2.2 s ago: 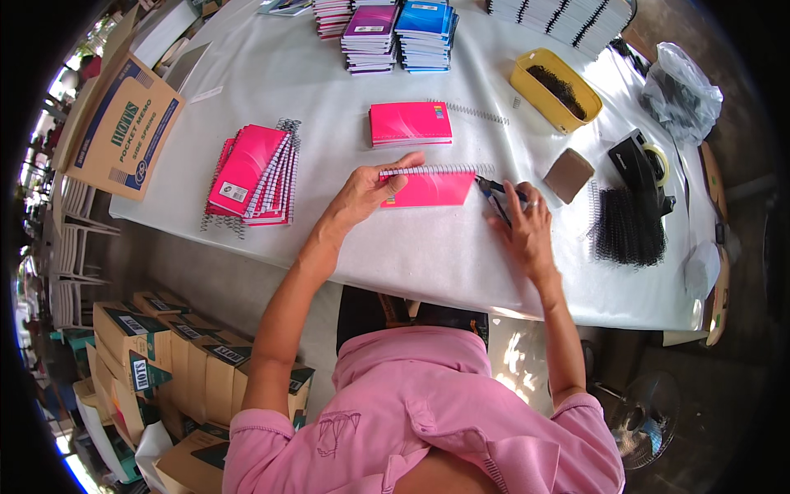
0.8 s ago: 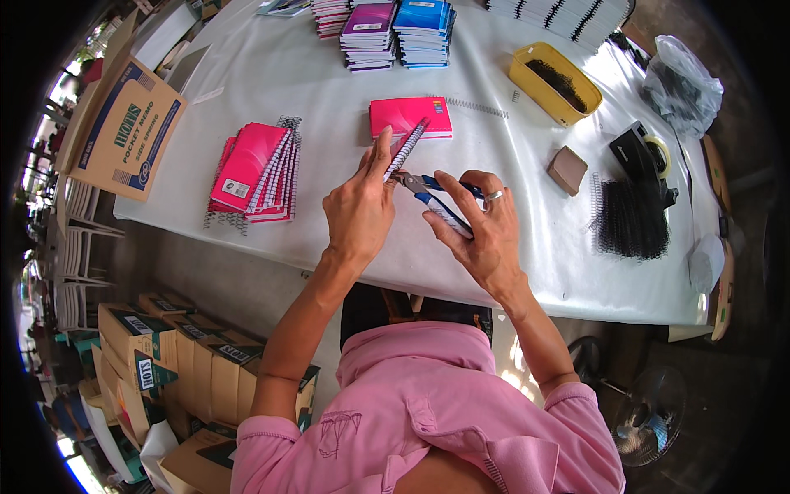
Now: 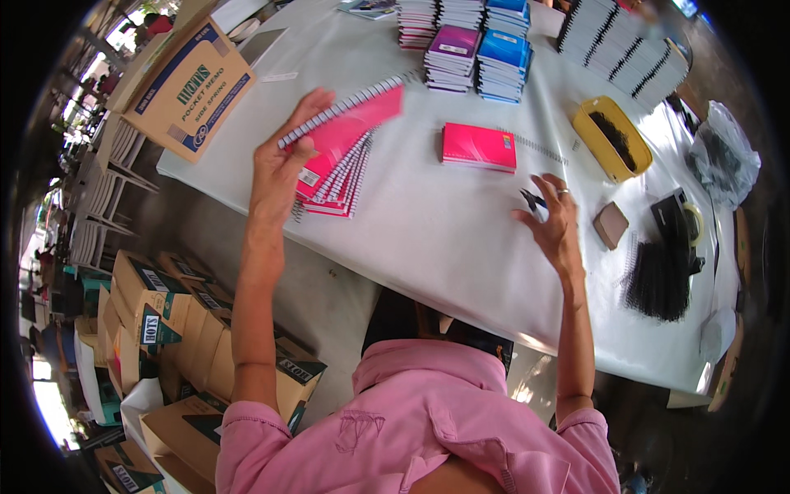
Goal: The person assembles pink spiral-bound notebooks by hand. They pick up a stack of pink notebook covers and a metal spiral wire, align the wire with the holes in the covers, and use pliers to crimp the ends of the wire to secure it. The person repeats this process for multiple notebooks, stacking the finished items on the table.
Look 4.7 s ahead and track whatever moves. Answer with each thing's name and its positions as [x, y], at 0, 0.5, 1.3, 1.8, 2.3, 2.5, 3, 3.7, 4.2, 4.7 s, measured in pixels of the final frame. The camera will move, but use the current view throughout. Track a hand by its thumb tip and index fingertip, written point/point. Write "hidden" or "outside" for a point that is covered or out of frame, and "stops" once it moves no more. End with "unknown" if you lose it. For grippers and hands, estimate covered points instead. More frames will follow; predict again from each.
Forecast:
blue-handled pliers: [536, 204] [544, 221] stops
pink notebook: [346, 123] [316, 156] stops
pink notebook: [479, 146] [479, 146] [496, 149] [465, 226] [461, 225] [457, 227] [454, 225] [452, 222] [474, 188] [462, 223]
black spiral wire: [535, 146] [535, 146] [535, 146] [535, 146] [535, 146] [529, 143] [515, 136] [528, 219] [532, 222] [514, 227]
left hand: [326, 142]/[322, 93] [294, 131]/[299, 111] [441, 171]/[405, 118] [450, 221]/[450, 162] [481, 230]/[497, 203] [483, 232]/[493, 201] [480, 230]/[491, 192] [486, 229]/[494, 193] [430, 173]/[450, 151] [473, 230]/[494, 190]
right hand: [507, 211]/[526, 174] [362, 158]/[321, 146] [521, 153]/[531, 156] [476, 238]/[478, 231] [524, 135]/[528, 135] [516, 135]/[525, 138] [524, 157]/[519, 139] [527, 225]/[521, 208] [496, 227]/[510, 210] [500, 232]/[506, 217]

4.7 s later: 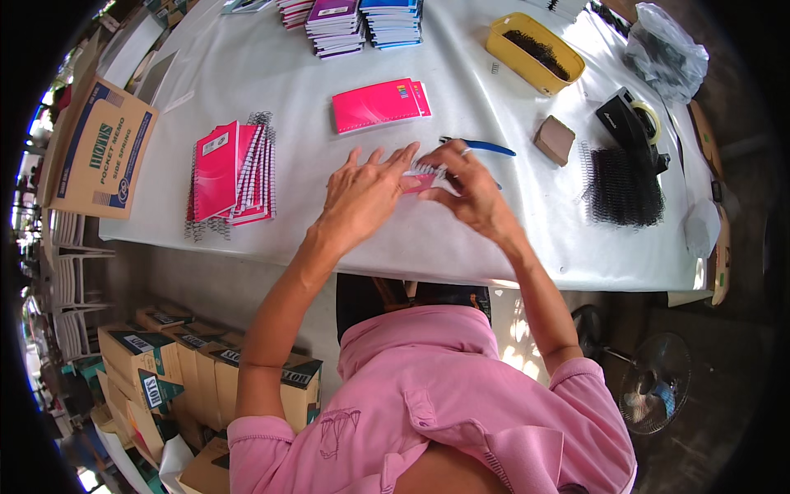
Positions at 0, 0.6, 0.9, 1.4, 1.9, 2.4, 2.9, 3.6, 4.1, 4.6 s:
brown rubber block: [554, 140] [554, 140] [554, 140] [554, 140] [554, 140] [548, 132] [439, 162] [429, 153] [411, 153] [391, 158]
pink notebook: [389, 184] [387, 178] [381, 175] [380, 175] [376, 180] [382, 203] [380, 189] [378, 186] [384, 183] [387, 186]
black spiral wire: [442, 172] [461, 169] [474, 152] [469, 157] [480, 170] [472, 211] [463, 187] [438, 173] [415, 169] [400, 174]
left hand: [401, 187]/[411, 139] [402, 171]/[409, 134] [402, 174]/[411, 139] [406, 171]/[407, 136] [422, 186]/[427, 148] [423, 213]/[426, 161] [399, 198]/[397, 135] [395, 193]/[386, 129] [386, 185]/[363, 109] [382, 181]/[335, 118]
right hand: [429, 181]/[431, 164] [437, 202]/[434, 173] [455, 167]/[440, 152] [443, 170]/[442, 160] [437, 179]/[448, 170] [541, 155]/[534, 128] [457, 161]/[434, 160] [449, 143]/[425, 151] [420, 140]/[416, 141] [407, 139]/[408, 140]

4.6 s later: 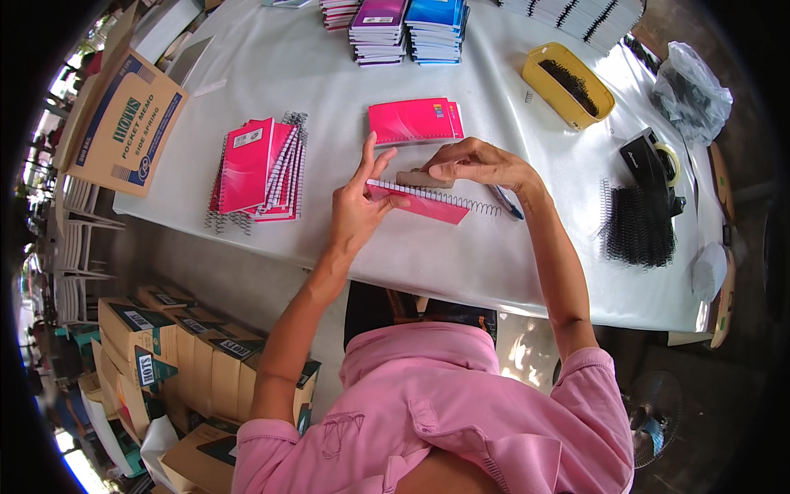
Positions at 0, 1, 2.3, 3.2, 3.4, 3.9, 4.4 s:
blue-handled pliers: [505, 199] [505, 199] [429, 218] [495, 186] stops
brown rubber block: [425, 178] [568, 190] stops
pink notebook: [416, 204] [424, 203] [415, 158] [243, 151] stops
pink notebook: [410, 120] [410, 120] [410, 120] [416, 121] [416, 119] [406, 118] [361, 140]
black spiral wire: [434, 196] [436, 191] [417, 157] [268, 146] stops
left hand: [411, 198]/[372, 130] [400, 203]/[408, 163] [387, 199]/[397, 143] [348, 173]/[357, 124] [393, 155]/[401, 109] [417, 105]/[402, 65] [347, 115]/[358, 120]
right hand: [443, 161]/[440, 160] [466, 194]/[467, 180] [426, 231]/[430, 204] [444, 129]/[470, 131] [446, 124]/[470, 128] [429, 91]/[436, 81] [471, 133]/[448, 123]

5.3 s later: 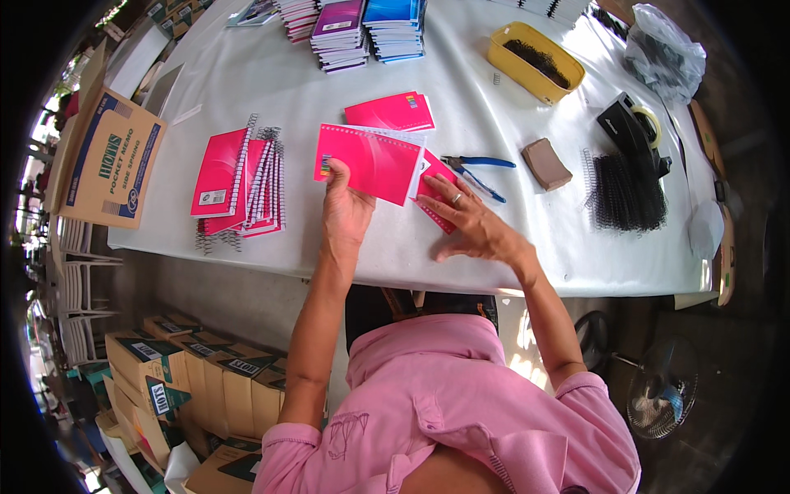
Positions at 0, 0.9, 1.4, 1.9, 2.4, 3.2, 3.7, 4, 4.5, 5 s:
brown rubber block: [546, 164] [546, 164] [546, 164] [546, 164] [546, 164] [546, 164] [546, 164] [546, 164] [526, 153] [437, 192]
pink notebook: [369, 163] [405, 205] [402, 206] [396, 199] [391, 208] [390, 204] [388, 203] [386, 205] [387, 209] [388, 216]
black spiral wire: hidden hidden hidden hidden [595, 186] [469, 188] [465, 188] [472, 186] [455, 194] [450, 209]
left hand: [329, 158]/[353, 143] [389, 214]/[349, 150] [394, 223]/[384, 171] [417, 203]/[421, 153] [423, 207]/[430, 160] [426, 203]/[428, 165] [425, 200]/[424, 161] [425, 203]/[428, 158] [428, 220]/[427, 190] [424, 223]/[414, 151]
right hand: [439, 264]/[423, 192] [423, 212]/[429, 191] [408, 217]/[413, 201] [406, 216]/[407, 193] [601, 152]/[598, 152] [445, 198]/[437, 188] [447, 198]/[454, 182] [447, 198]/[448, 182] [511, 178]/[496, 163] [446, 188]/[436, 177]

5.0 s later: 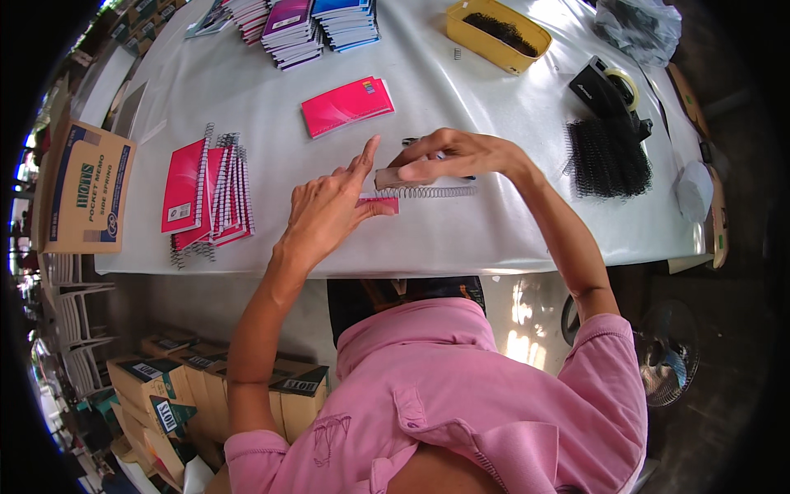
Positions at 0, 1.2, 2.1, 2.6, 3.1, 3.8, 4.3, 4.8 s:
blue-handled pliers: [434, 152] [434, 152] [434, 152] [436, 149] [367, 211] [442, 152] stops
brown rubber block: [404, 177] [376, 167] [375, 154] [489, 85] stops
pink notebook: [355, 206] [352, 200] [347, 203] [352, 189] [326, 160] [173, 154] [183, 198] [186, 191]
pink notebook: [344, 106] [344, 106] [344, 106] [344, 106] [344, 106] [344, 106] [344, 106] [364, 90]
black spiral wire: [417, 193] [377, 186] [348, 192] [347, 174] [327, 162] [123, 179] [192, 184] [203, 174]
left hand: [392, 210]/[374, 137] [360, 207]/[329, 127] [331, 199]/[307, 150] [338, 196]/[341, 167] [317, 207]/[318, 146] [155, 202]/[147, 138] [182, 195]/[180, 170] [250, 177]/[219, 128]
right hand: [408, 172]/[402, 162] [374, 162]/[369, 159] [361, 152]/[366, 148] [447, 159]/[441, 133] [367, 228]/[353, 196] [350, 161]/[341, 125] [243, 164]/[203, 179] [370, 85]/[363, 66]

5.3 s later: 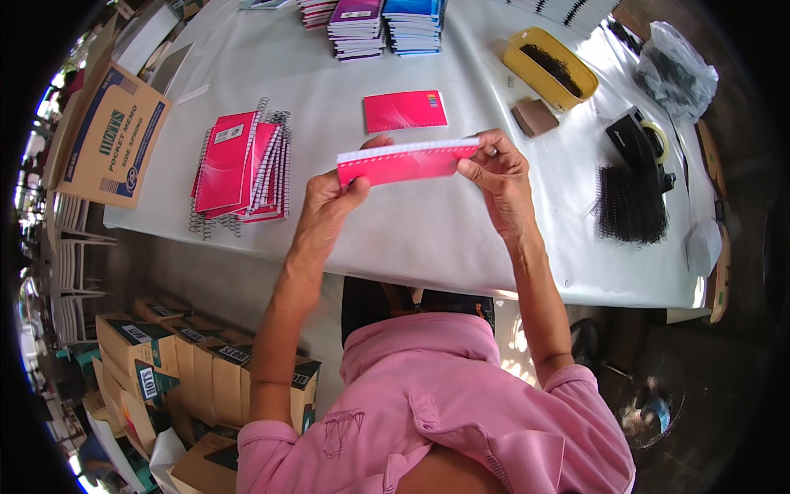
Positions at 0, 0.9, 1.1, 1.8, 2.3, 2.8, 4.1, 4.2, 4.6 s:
pink notebook: [407, 162] [393, 199] [393, 205] [390, 202] [393, 200] [391, 196] [388, 197] [389, 196] [386, 207]
black spiral wire: hidden hidden hidden [578, 149] [467, 180] [469, 177] [468, 188] [475, 191] [464, 210]
left hand: [375, 177]/[386, 161] [424, 208]/[416, 158] [425, 210]/[428, 172] [431, 204]/[427, 165] [431, 201]/[430, 162] [429, 198]/[429, 161] [427, 197]/[433, 158] [432, 199]/[437, 161] [433, 219]/[439, 196]
right hand: [457, 168]/[466, 143] [427, 202]/[431, 179] [581, 160]/[598, 161] [570, 153]/[569, 141] [453, 188]/[446, 176] [457, 185]/[450, 174] [450, 191]/[449, 174] [450, 192]/[448, 175] [503, 131]/[519, 111]

